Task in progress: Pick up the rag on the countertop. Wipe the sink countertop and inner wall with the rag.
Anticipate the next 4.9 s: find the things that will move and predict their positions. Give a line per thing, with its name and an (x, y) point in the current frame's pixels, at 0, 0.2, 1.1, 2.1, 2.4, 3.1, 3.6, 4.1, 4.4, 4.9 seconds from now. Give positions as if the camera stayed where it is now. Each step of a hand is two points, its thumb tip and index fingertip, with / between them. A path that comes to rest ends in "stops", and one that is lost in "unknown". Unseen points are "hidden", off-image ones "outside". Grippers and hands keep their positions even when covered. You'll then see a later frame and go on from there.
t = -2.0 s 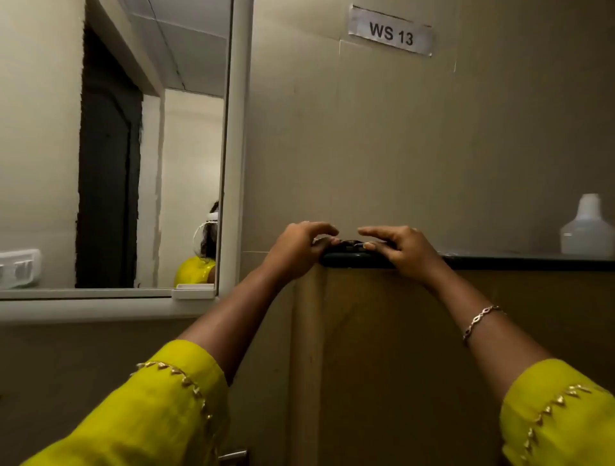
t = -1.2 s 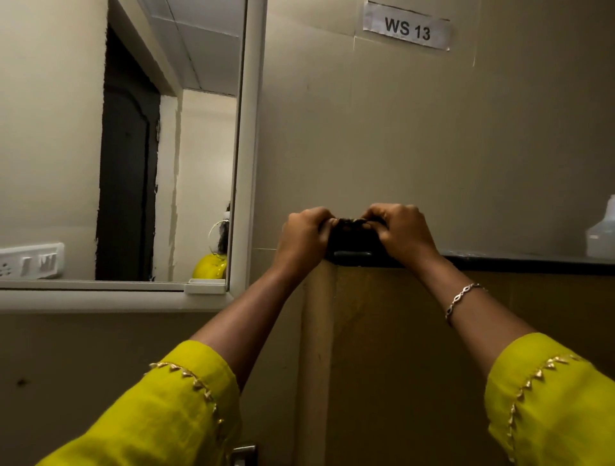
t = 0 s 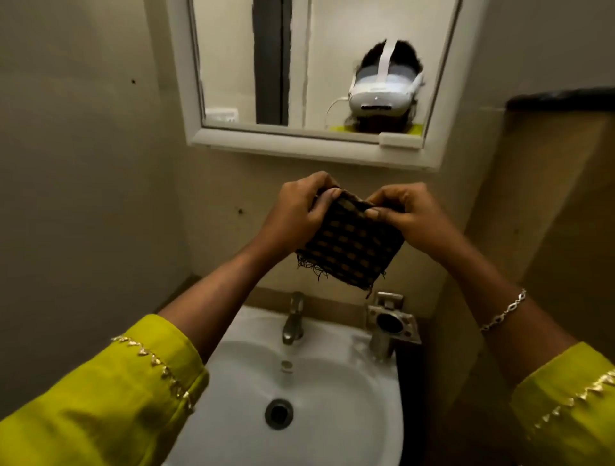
dark checkered rag: (350, 240) (314, 276) (238, 387) (266, 322) (266, 321) (232, 312) (204, 321) (220, 314) (255, 319) (274, 338)
left hand: (337, 186)/(339, 193) (305, 221)/(305, 231) (197, 382)/(168, 358) (195, 381)/(170, 366) (195, 379)/(168, 361) (186, 368)/(166, 356) (181, 366)/(166, 357) (187, 367)/(166, 358) (184, 367)/(166, 359) (180, 365)/(165, 358)
right hand: (364, 211)/(359, 212) (328, 249)/(325, 254) (239, 373)/(236, 369) (242, 328)/(261, 325) (243, 332)/(261, 325) (210, 323)/(222, 313) (173, 336)/(182, 327) (197, 328)/(206, 308) (232, 331)/(246, 314) (257, 367)/(261, 333)

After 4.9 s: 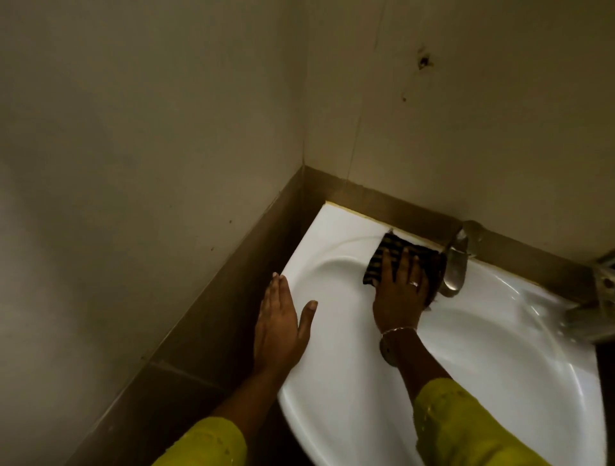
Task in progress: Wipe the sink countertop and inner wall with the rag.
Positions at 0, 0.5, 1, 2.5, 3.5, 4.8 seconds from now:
dark checkered rag: (404, 267) (302, 260) (307, 262) (327, 424) outside (566, 425)
left hand: (311, 304)/(278, 272) (308, 296)/(269, 270) (259, 290)/(251, 280) (330, 373)/(311, 333) (375, 419)/(331, 367) (366, 407)/(326, 368)
right hand: (376, 295)/(387, 258) (297, 296)/(279, 273) (279, 262)/(306, 233) (316, 462)/(304, 419) outside (545, 435)/(559, 390)

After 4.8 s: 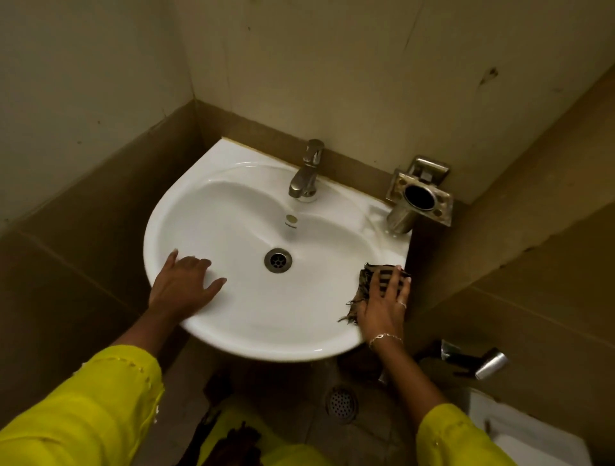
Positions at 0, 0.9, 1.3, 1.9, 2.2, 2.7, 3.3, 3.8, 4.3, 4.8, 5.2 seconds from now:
dark checkered rag: (378, 291) (382, 234) (372, 219) (332, 213) (300, 215) (254, 186) (209, 187) (182, 208) (173, 232) (193, 277) (209, 315)
left hand: (223, 280)/(206, 266) (221, 256)/(202, 251) (222, 250)/(203, 252) (208, 240)/(195, 245) (193, 235)/(186, 237) (183, 231)/(173, 229) (175, 229)/(155, 220) (164, 229)/(145, 220) (134, 236)/(122, 236) (171, 243)/(171, 227) (208, 255)/(201, 241)
right hand: (363, 299)/(378, 269) (363, 239)/(384, 219) (350, 214)/(374, 202) (304, 219)/(319, 198) (280, 231)/(287, 205) (228, 204)/(235, 171) (192, 185)/(203, 164) (163, 192)/(192, 178) (136, 231)/(173, 196) (136, 291)/(159, 248) (168, 327)/(191, 283)

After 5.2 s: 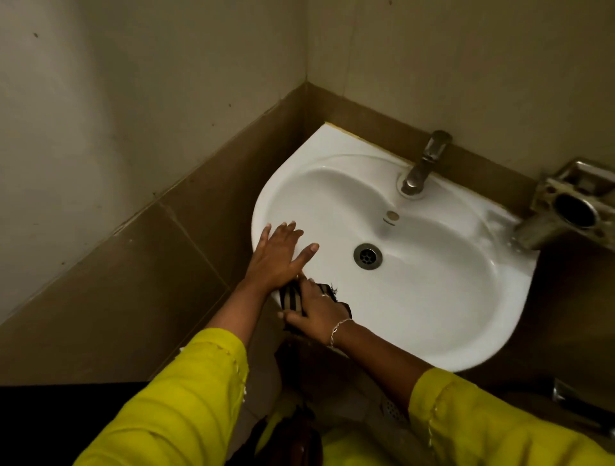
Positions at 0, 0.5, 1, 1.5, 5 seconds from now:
dark checkered rag: (309, 306) (370, 336) (476, 314) (445, 241) (320, 273)
left hand: (314, 246)/(301, 229) (322, 255)/(294, 233) (321, 255)/(289, 238) (320, 253)/(290, 242) (312, 239)/(288, 212)
right hand: (274, 311)/(292, 270) (346, 362)/(341, 312) (461, 331)/(442, 314) (448, 263)/(449, 255) (293, 283)/(299, 255)

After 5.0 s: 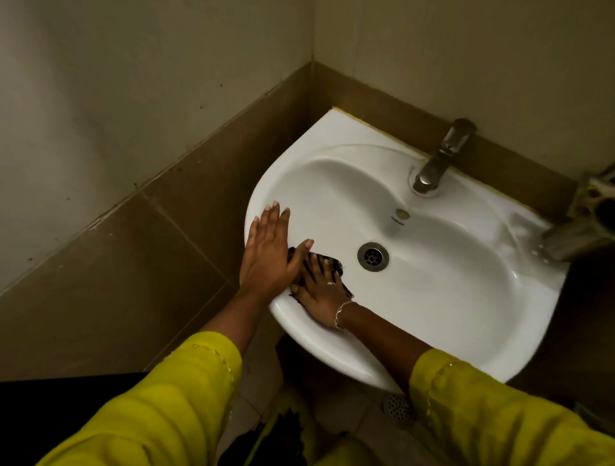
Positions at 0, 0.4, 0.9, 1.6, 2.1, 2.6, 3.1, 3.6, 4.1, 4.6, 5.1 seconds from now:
dark checkered rag: (319, 275) (378, 321) (460, 288) (414, 230) (408, 302) (312, 257) (333, 192) (336, 267) (410, 278) (377, 309) (365, 184)
left hand: (309, 239)/(285, 207) (308, 240)/(284, 211) (309, 241)/(286, 213) (310, 243)/(287, 216) (313, 244)/(288, 218) (312, 236)/(291, 223) (313, 235)/(291, 221) (313, 236)/(288, 224) (315, 241)/(287, 222) (311, 241)/(287, 221) (313, 235)/(287, 228)
right hand: (289, 285)/(298, 254) (369, 345)/(352, 305) (450, 301)/(451, 297) (441, 248)/(414, 238) (401, 326)/(380, 294) (298, 277)/(285, 258) (330, 226)/(327, 188) (319, 280)/(322, 252) (404, 304)/(402, 292) (382, 275)/(366, 288) (360, 180)/(367, 160)

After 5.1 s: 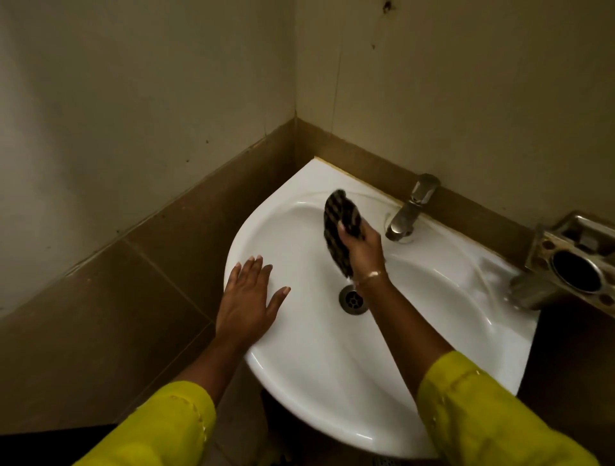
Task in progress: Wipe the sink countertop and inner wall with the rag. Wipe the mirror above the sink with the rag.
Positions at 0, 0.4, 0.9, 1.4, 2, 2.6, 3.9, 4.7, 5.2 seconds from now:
dark checkered rag: (340, 231) (337, 212) (373, 269) (386, 329) (333, 211) (406, 267) (320, 282) hidden hidden
right hand: (335, 227)/(342, 208) (336, 249)/(324, 236) (393, 319)/(369, 292) (364, 337)/(358, 317) (321, 240)/(308, 219) (416, 304)/(394, 282) (336, 275)/(312, 263) unknown

